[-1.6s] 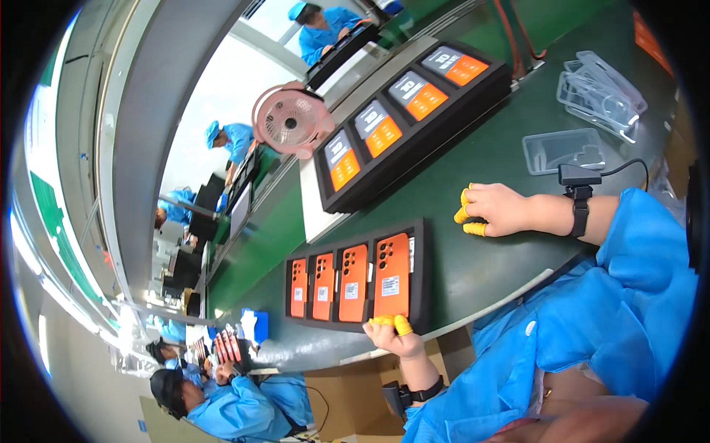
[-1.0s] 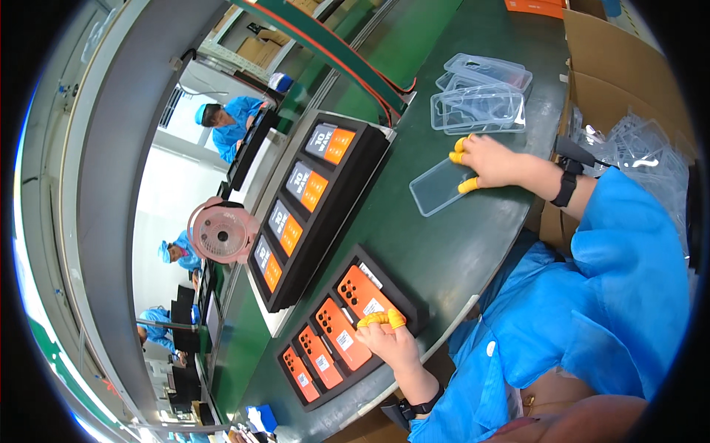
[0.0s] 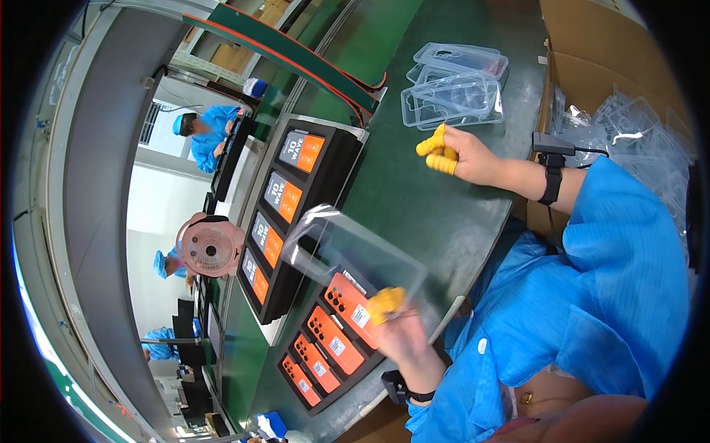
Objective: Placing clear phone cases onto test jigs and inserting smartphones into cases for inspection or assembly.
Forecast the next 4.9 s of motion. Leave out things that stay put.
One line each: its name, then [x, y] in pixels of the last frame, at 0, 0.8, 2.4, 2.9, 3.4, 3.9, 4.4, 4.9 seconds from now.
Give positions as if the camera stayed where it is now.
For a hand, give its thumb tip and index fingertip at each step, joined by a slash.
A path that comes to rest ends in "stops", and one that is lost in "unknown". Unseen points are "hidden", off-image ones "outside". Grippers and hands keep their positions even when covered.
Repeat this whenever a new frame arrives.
clear phone case: [355, 257] [370, 259] [436, 251] [436, 251] [427, 249] [417, 247] [416, 257] [409, 264]
orange smartphone: [355, 309] [355, 309] [354, 297] [389, 244] [437, 238] [416, 247] [416, 256] [409, 263]
left hand: [374, 307]/[379, 307] [388, 299]/[395, 291] [350, 316]/[345, 317] [413, 276]/[383, 267] [429, 287]/[392, 263] [437, 300]/[376, 274] [413, 290]/[399, 283] [402, 289]/[385, 280]
right hand: [431, 168]/[424, 155] [410, 245]/[401, 247] [421, 235]/[415, 217] [381, 239]/[378, 231] [448, 259]/[424, 236] [439, 273]/[396, 216] [425, 253]/[405, 221] [422, 260]/[421, 225]

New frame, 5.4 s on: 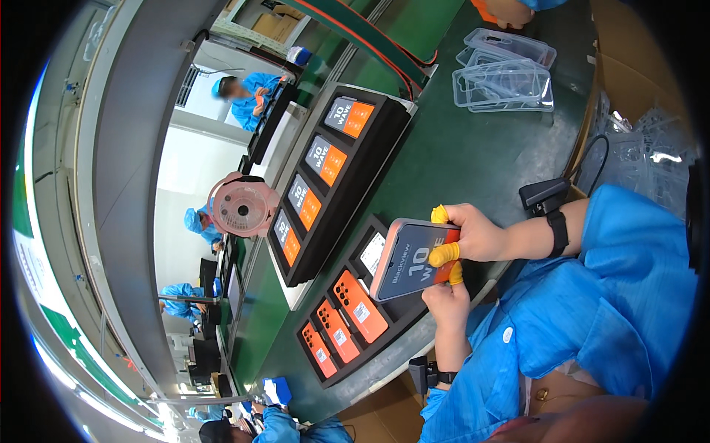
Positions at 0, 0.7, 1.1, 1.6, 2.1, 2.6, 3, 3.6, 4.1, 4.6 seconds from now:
clear phone case: [415, 259] [389, 273] stops
orange smartphone: [416, 259] [389, 273] stops
clear phone case: [501, 84] [495, 79] [478, 222] [475, 217] [475, 217] [461, 229] [451, 238] [455, 246] [452, 246] [450, 239]
orange smartphone: [359, 306] [359, 306] [361, 306] [387, 263] [481, 229] [467, 234] [452, 237] [457, 245] [454, 245] [450, 240]
left hand: [454, 265]/[448, 260] [377, 297]/[373, 306] [370, 321]/[357, 327] [379, 292]/[379, 280] [476, 277]/[443, 246] [478, 279]/[425, 254] [477, 296]/[412, 263] [449, 273]/[434, 273] [438, 277]/[420, 272] [437, 263]/[422, 263]
right hand: [432, 265]/[434, 241] [498, 92]/[493, 82] [496, 247]/[498, 232] [439, 241]/[433, 221] [496, 244]/[476, 233] [486, 255]/[433, 214] [466, 264]/[429, 215] [472, 240]/[462, 213] [470, 241]/[467, 214] [468, 237]/[467, 205]

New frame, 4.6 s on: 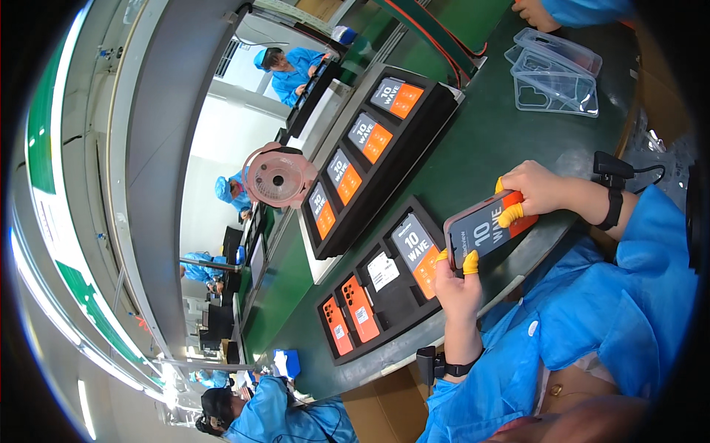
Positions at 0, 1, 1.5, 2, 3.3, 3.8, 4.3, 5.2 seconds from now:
clear phone case: [488, 227] [470, 177] [472, 180] [480, 184] [386, 277] [386, 277] hidden hidden
orange smartphone: [489, 227] [472, 178] [474, 181] [480, 185] [386, 277] [386, 277] hidden hidden
left hand: [469, 251]/[456, 249] [510, 231]/[492, 214] [508, 225]/[496, 220] [500, 231]/[494, 220] [480, 279]/[471, 264] [629, 230]/[619, 206] [626, 194]/[630, 170] [629, 218]/[617, 188]
right hand: [504, 229]/[505, 198] [485, 183]/[473, 174] [485, 184]/[473, 178] [495, 196]/[480, 189] [655, 123]/[658, 95] [657, 146]/[658, 140] [660, 142]/[658, 136] [667, 181]/[675, 170]

